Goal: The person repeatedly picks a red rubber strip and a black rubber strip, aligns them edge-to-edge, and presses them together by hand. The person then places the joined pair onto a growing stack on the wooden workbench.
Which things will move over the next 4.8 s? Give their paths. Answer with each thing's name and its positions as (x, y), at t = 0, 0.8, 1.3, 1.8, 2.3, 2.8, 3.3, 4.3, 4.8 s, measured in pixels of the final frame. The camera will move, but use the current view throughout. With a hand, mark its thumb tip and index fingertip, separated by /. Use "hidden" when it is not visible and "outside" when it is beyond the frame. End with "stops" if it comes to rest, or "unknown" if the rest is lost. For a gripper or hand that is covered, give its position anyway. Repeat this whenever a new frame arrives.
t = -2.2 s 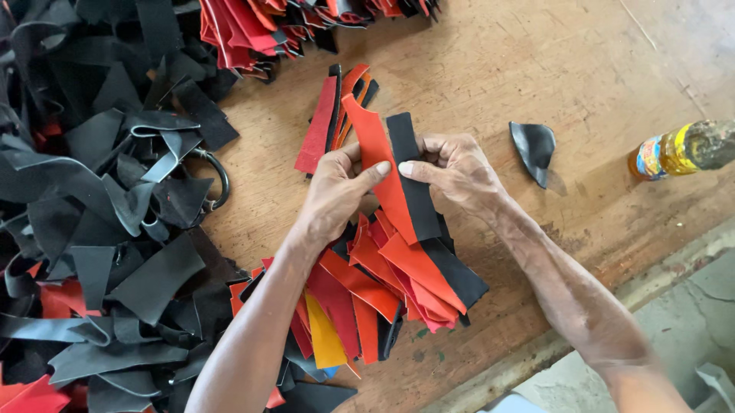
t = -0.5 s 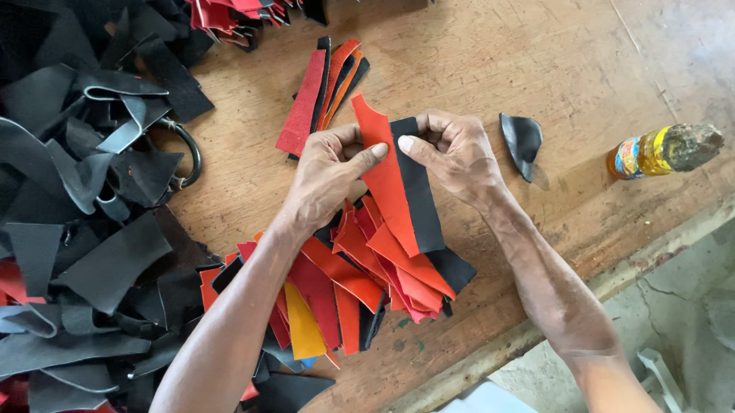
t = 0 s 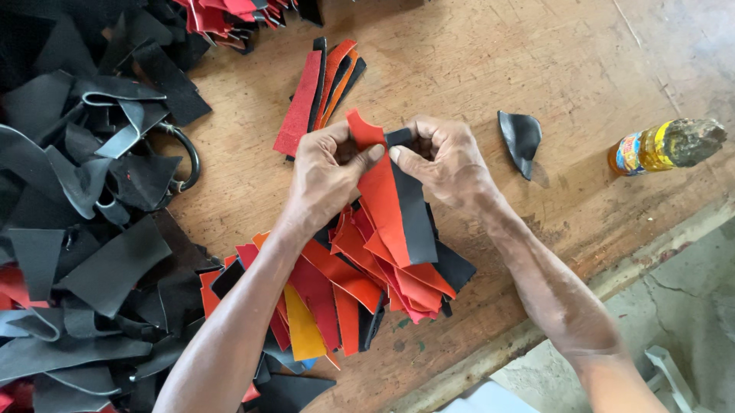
red rubber strip: (381, 193) (394, 196) (393, 200) (394, 201) (393, 203) (394, 203) (425, 312) (490, 299) (490, 299)
long black rubber strip: (412, 201) (422, 203) (420, 207) (422, 207) (419, 206) (415, 164) (436, 259) (480, 266) (480, 266)
small bundle of red and black strips: (308, 100) (308, 100) (308, 100) (308, 100) (308, 100) (308, 100) (308, 100) (326, 96) (334, 109)
left hand: (380, 150)/(380, 144) (376, 147)/(379, 143) (378, 151)/(382, 149) (383, 152)/(382, 147) (379, 148)/(381, 145) (331, 106)/(354, 107) (415, 199)/(411, 199) (328, 135)/(296, 83) (360, 141)/(345, 105)
right hand: (396, 153)/(399, 153) (398, 143)/(397, 144) (395, 148)/(396, 151) (396, 149)/(397, 150) (392, 148)/(391, 142) (408, 169)/(407, 137) (427, 272)/(443, 237) (428, 168)/(429, 157) (364, 124)/(351, 89)

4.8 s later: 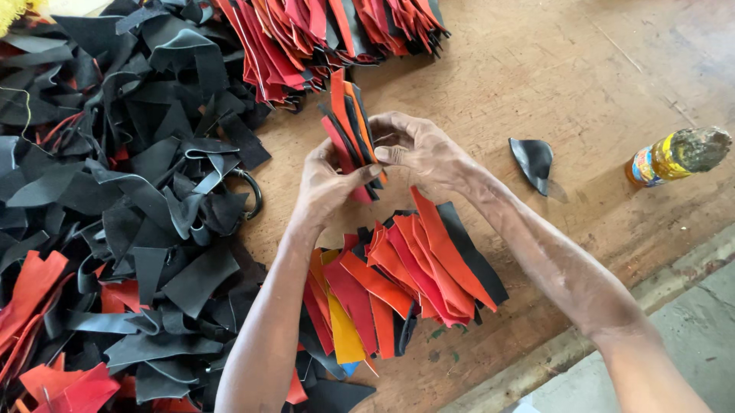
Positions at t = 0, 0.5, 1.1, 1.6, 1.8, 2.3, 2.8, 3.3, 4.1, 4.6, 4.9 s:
small bundle of red and black strips: (349, 143) (359, 153) (364, 149) (357, 150) (349, 152) (317, 143) (293, 138) stops
notched orange rubber strip: (364, 132) (375, 149) (377, 144) (376, 144) (377, 131) (427, 149) (383, 185) (378, 182) (336, 145) (329, 136) (347, 129)
tapered black rubber strip: (365, 118) (373, 128) (378, 127) (379, 132) (380, 131) (420, 126) (399, 164) (391, 178) (401, 129) (402, 126) (393, 137)
left hand: (378, 169)/(366, 143) (382, 176)/(369, 155) (385, 176)/(378, 153) (382, 174)/(372, 149) (382, 165)/(370, 138) (339, 151)/(315, 129) (346, 142)/(369, 155) (390, 176)/(391, 156) (326, 140)/(332, 128) (341, 163)/(333, 136) (362, 170)/(365, 149)
right hand: (378, 155)/(369, 131) (386, 165)/(380, 136) (383, 170)/(386, 138) (385, 167)/(391, 135) (385, 163)/(387, 133) (416, 144)/(417, 131) (401, 176)/(392, 176) (395, 168)/(398, 171) (401, 152)/(399, 136) (396, 166)/(400, 131) (391, 175)/(387, 140)

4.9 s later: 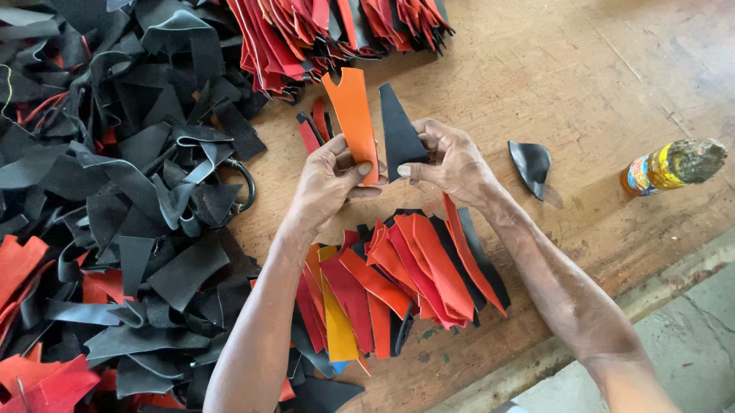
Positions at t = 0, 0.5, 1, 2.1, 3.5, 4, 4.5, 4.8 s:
notched orange rubber strip: (355, 124) (351, 122) (359, 128) (373, 122) (361, 116) (371, 115) (372, 122) (372, 130)
tapered black rubber strip: (401, 134) (402, 129) (400, 133) (404, 132) (411, 125) (413, 119) (409, 129) (406, 131)
left hand: (369, 166)/(373, 146) (374, 171)/(374, 150) (382, 179)/(381, 153) (393, 181)/(390, 157) (389, 173)/(382, 144) (388, 168)/(385, 140) (384, 164)/(384, 146) (383, 165)/(379, 140)

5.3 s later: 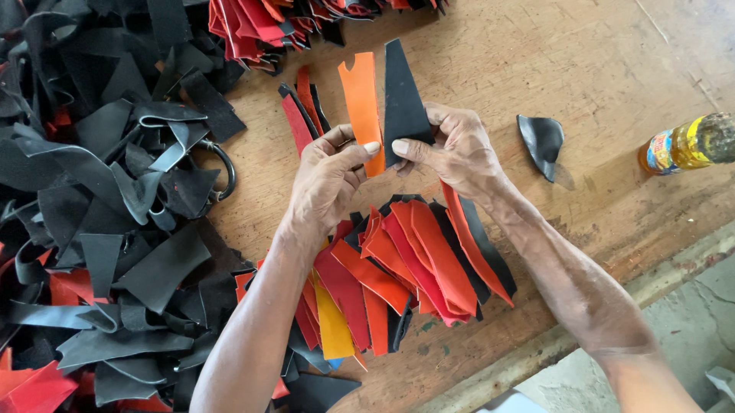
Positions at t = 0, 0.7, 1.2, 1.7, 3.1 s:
notched orange rubber strip: (363, 111) (358, 109) (365, 120) (370, 132) (369, 143)
tapered black rubber strip: (404, 106) (401, 118) (402, 125) (406, 134) (406, 150)
left hand: (372, 145)/(370, 130) (379, 154)/(372, 130) (375, 147)/(373, 127) (383, 156)/(379, 130) (381, 149)/(378, 123)
right hand: (397, 146)/(392, 130) (396, 152)/(388, 127) (396, 151)/(393, 138) (402, 145)/(409, 150) (400, 153)/(405, 151)

